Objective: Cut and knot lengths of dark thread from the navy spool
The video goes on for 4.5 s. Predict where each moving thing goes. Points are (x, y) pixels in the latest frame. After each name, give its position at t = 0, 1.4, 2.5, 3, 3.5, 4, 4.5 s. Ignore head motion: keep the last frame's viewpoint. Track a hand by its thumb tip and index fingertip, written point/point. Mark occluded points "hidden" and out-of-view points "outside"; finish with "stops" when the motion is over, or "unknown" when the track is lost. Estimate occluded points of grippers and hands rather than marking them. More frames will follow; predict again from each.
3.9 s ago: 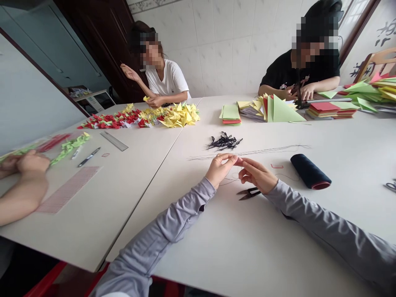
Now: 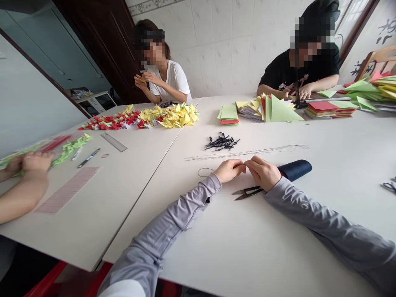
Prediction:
black thread snips: (248, 192) (248, 192) (245, 191) (250, 181) (256, 179) (256, 177) (257, 174)
left hand: (246, 166)/(244, 173) (232, 169)/(228, 176) stops
right hand: (249, 165)/(247, 170) (247, 167)/(244, 161) (247, 194)/(244, 188) (253, 179)/(250, 181) (251, 181)/(251, 173) (252, 178)/(251, 171) (254, 175)/(252, 168)

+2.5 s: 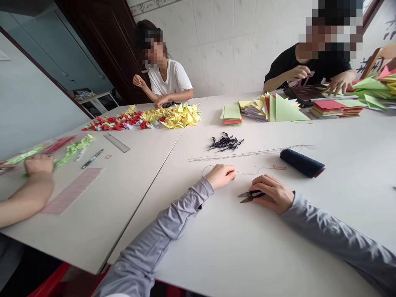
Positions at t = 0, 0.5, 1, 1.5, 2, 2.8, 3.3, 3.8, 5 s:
black thread snips: (252, 196) (257, 185) (263, 183) (262, 179) (263, 176) (259, 176) (259, 176) (257, 176) (255, 176)
right hand: (254, 198)/(250, 191) (260, 183)/(257, 184) (257, 184)/(257, 176) (259, 182)/(257, 173) (260, 177)/(258, 170) (259, 178)/(256, 171) stops

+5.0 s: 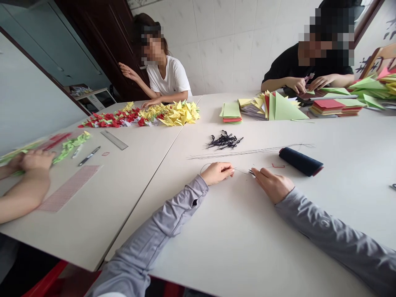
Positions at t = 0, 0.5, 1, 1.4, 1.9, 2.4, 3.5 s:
black thread snips: (254, 174) (255, 174) (262, 180) (251, 192) (257, 197) stops
length of dark thread: (212, 165) (211, 165) (231, 168) (231, 167) (231, 166) (233, 170) (223, 174)
left hand: (235, 171)/(232, 177) (235, 171)/(232, 177) (235, 168)/(230, 175) (234, 166)/(231, 174) (233, 164)/(231, 173) (230, 158)/(229, 164) (227, 150)/(230, 153)
right hand: (258, 176)/(252, 170) (262, 178)/(252, 172) (258, 181)/(252, 172) (255, 189)/(244, 186) (239, 170)/(235, 166) (241, 169)/(241, 171) (226, 166)/(230, 168)

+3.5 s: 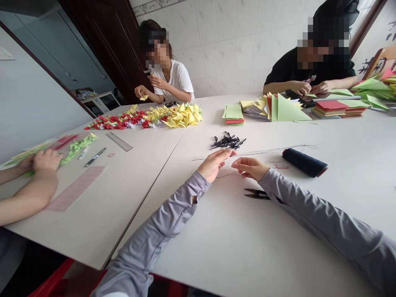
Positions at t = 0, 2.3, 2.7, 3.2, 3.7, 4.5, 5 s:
navy thread spool: (304, 163) (304, 163) (304, 163) (304, 163) (304, 163) (301, 162) (311, 170)
length of dark thread: (228, 173) (257, 155) (249, 152) (250, 153) hidden hidden hidden
length of dark thread: hidden (241, 177) (241, 177) (241, 177) (255, 178) (265, 179) (242, 175)
left hand: (232, 150)/(234, 153) (200, 155)/(197, 161) (197, 151)/(196, 157) (187, 153)/(192, 157) (245, 159)/(245, 165) (273, 163)/(268, 167) (212, 153)/(212, 156)

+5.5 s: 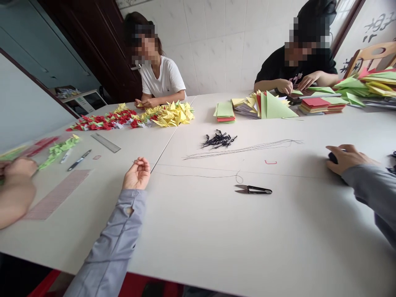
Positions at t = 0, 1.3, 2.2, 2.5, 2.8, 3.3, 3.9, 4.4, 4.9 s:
navy thread spool: (342, 163) (282, 160) stops
length of dark thread: (207, 175) (242, 170) stops
left hand: (140, 161)/(137, 161) (243, 157)/(243, 166) (241, 158)/(238, 165) (239, 151)/(242, 158) (244, 157)/(249, 162) (247, 158)/(246, 167) (246, 160)/(245, 168) stops
right hand: (323, 159)/(322, 150) (246, 158)/(245, 159) (244, 156)/(247, 159) (243, 154)/(244, 158) (244, 154)/(244, 158) (246, 152)/(244, 156) (247, 155)/(240, 154) (244, 158)/(238, 156) (242, 157)/(243, 161)

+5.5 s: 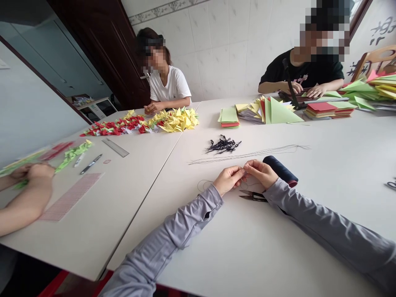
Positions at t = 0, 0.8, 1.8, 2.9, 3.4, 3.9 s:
length of dark thread: (245, 175) (245, 179) (233, 173) (237, 171) (215, 169) (207, 175)
left hand: (249, 169)/(247, 177) (246, 168)/(245, 176) (236, 156)/(240, 162) (229, 155)/(227, 161) (184, 169)/(182, 176) (164, 176)/(163, 182)
right hand: (245, 166)/(247, 169) (248, 162)/(249, 164) (236, 166)/(235, 163) (245, 163)/(245, 167) (250, 162)/(252, 167) (251, 169)/(252, 172)

